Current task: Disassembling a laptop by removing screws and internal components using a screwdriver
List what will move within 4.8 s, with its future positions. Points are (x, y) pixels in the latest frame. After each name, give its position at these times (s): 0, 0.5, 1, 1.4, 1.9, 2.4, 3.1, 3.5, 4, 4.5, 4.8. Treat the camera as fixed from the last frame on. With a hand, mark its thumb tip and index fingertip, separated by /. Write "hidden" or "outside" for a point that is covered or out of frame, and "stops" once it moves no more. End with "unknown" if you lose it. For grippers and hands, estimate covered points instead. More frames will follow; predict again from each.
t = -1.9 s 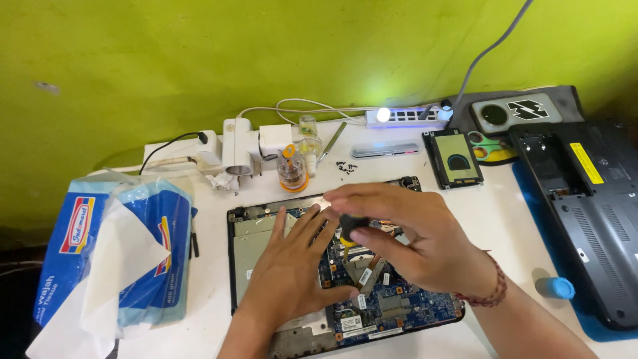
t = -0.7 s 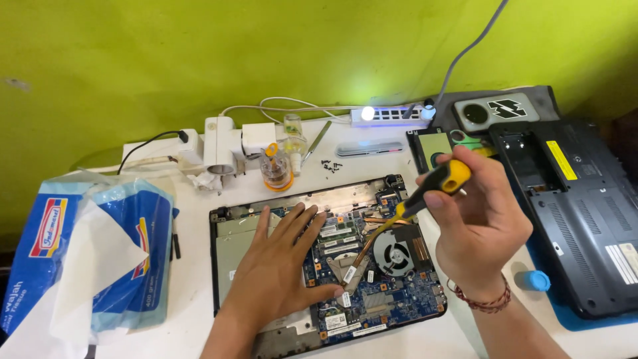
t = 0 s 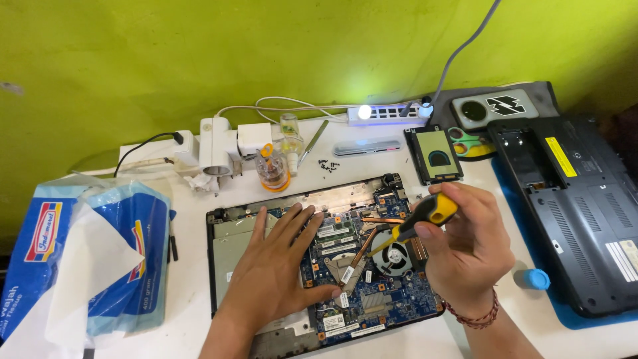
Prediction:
yellow and black screwdriver: (415, 223) (392, 244) (402, 235) (401, 227) (398, 215) (393, 219) (382, 214) (382, 212) (388, 213) (384, 217) (387, 219)
right hand: (421, 223)/(444, 191) (393, 259)/(412, 229) (426, 244)/(407, 245) (430, 215)/(405, 197) (439, 202)/(393, 196) (411, 220)/(399, 202) (407, 207)/(375, 197) (412, 201)/(374, 197) (415, 209)/(386, 167) (409, 216)/(391, 196) (415, 215)/(396, 194)

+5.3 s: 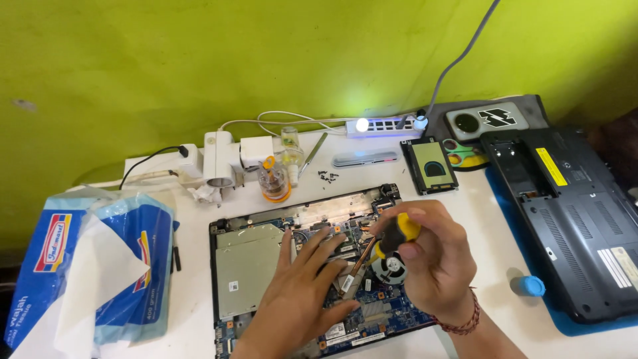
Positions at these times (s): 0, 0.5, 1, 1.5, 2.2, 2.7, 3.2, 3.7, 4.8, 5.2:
yellow and black screwdriver: (391, 238) (389, 240) (384, 241) (390, 236) (392, 242) (391, 235) (393, 238) (389, 233) (397, 240) (408, 235)
left hand: (357, 305)/(349, 268) (355, 300)/(343, 270) (353, 299)/(341, 267) (359, 299)/(342, 266) (360, 299)/(344, 266) (358, 301)/(344, 271) (358, 307)/(340, 269) (343, 303)/(335, 275) (323, 278)/(328, 272) (322, 279)/(330, 272)
right hand: (411, 247)/(411, 218) (390, 253)/(402, 226) (380, 251)/(402, 220) (409, 244)/(405, 222) (416, 252)/(414, 225) (411, 243)/(418, 219) (387, 251)/(422, 221) (396, 241)/(410, 211) (411, 243)/(419, 216) (446, 242)/(459, 213)

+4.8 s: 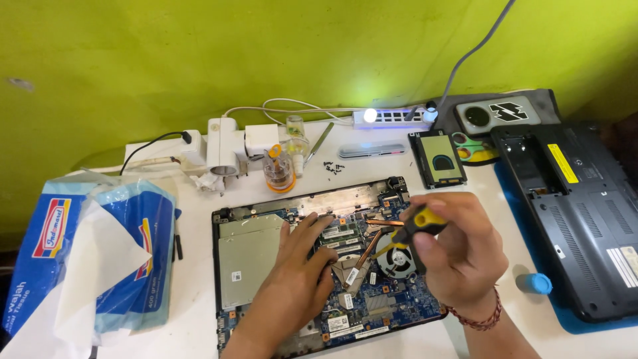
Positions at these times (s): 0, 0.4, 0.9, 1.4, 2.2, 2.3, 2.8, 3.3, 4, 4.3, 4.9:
yellow and black screwdriver: (409, 232) (421, 228) (408, 262) (399, 261) (393, 295) (394, 293) (380, 278) (369, 282) (375, 264) (383, 269) (386, 277)
right hand: (423, 236)/(433, 208) (461, 236)/(476, 206) (435, 267)/(456, 234) (421, 270)/(439, 239) (434, 287)/(414, 297) (430, 308)/(407, 294) (396, 289)/(380, 278) (398, 283)/(362, 257) (391, 274)/(376, 247) (406, 280)/(382, 254) (420, 255)/(367, 275)

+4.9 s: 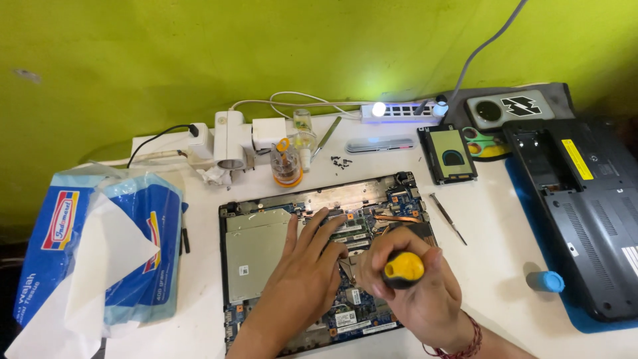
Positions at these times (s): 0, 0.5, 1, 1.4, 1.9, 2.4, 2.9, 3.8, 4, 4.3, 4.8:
yellow and black screwdriver: (400, 272) (398, 265) (388, 263) (389, 268) (389, 266) (408, 293) (401, 274) (399, 250) (427, 231) (453, 217) (452, 222)
left hand: (336, 268)/(344, 258) (335, 268)/(341, 259) (335, 266)/(343, 257) (338, 268)/(344, 256) (336, 270)/(342, 256) (338, 269)/(342, 257) (343, 277)/(343, 258) (366, 305)/(347, 251) (367, 303)/(344, 253) (367, 302)/(344, 252) (364, 310)/(346, 251)
right hand: (436, 251)/(380, 270) (420, 272)/(395, 253) (416, 268)/(364, 246) (422, 259)/(370, 260) (413, 273)/(383, 252) (446, 258)/(391, 299) (445, 283)/(374, 249) (437, 245)/(402, 227) (482, 219)/(458, 195) (512, 190)/(484, 175) (514, 214)/(499, 192)

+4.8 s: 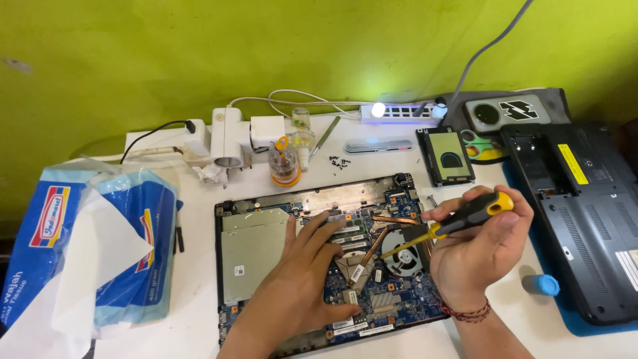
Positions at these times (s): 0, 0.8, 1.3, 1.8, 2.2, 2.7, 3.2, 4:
yellow and black screwdriver: (450, 224) (439, 230) (415, 227) (416, 214) (406, 210) (400, 214) (402, 213) (398, 218)
right hand: (513, 217)/(498, 194) (503, 235)/(494, 203) (462, 223)/(443, 207) (461, 183)/(427, 184) (426, 200)/(414, 184) (425, 198)/(401, 197) (438, 192)/(394, 194) (433, 201)/(386, 203)

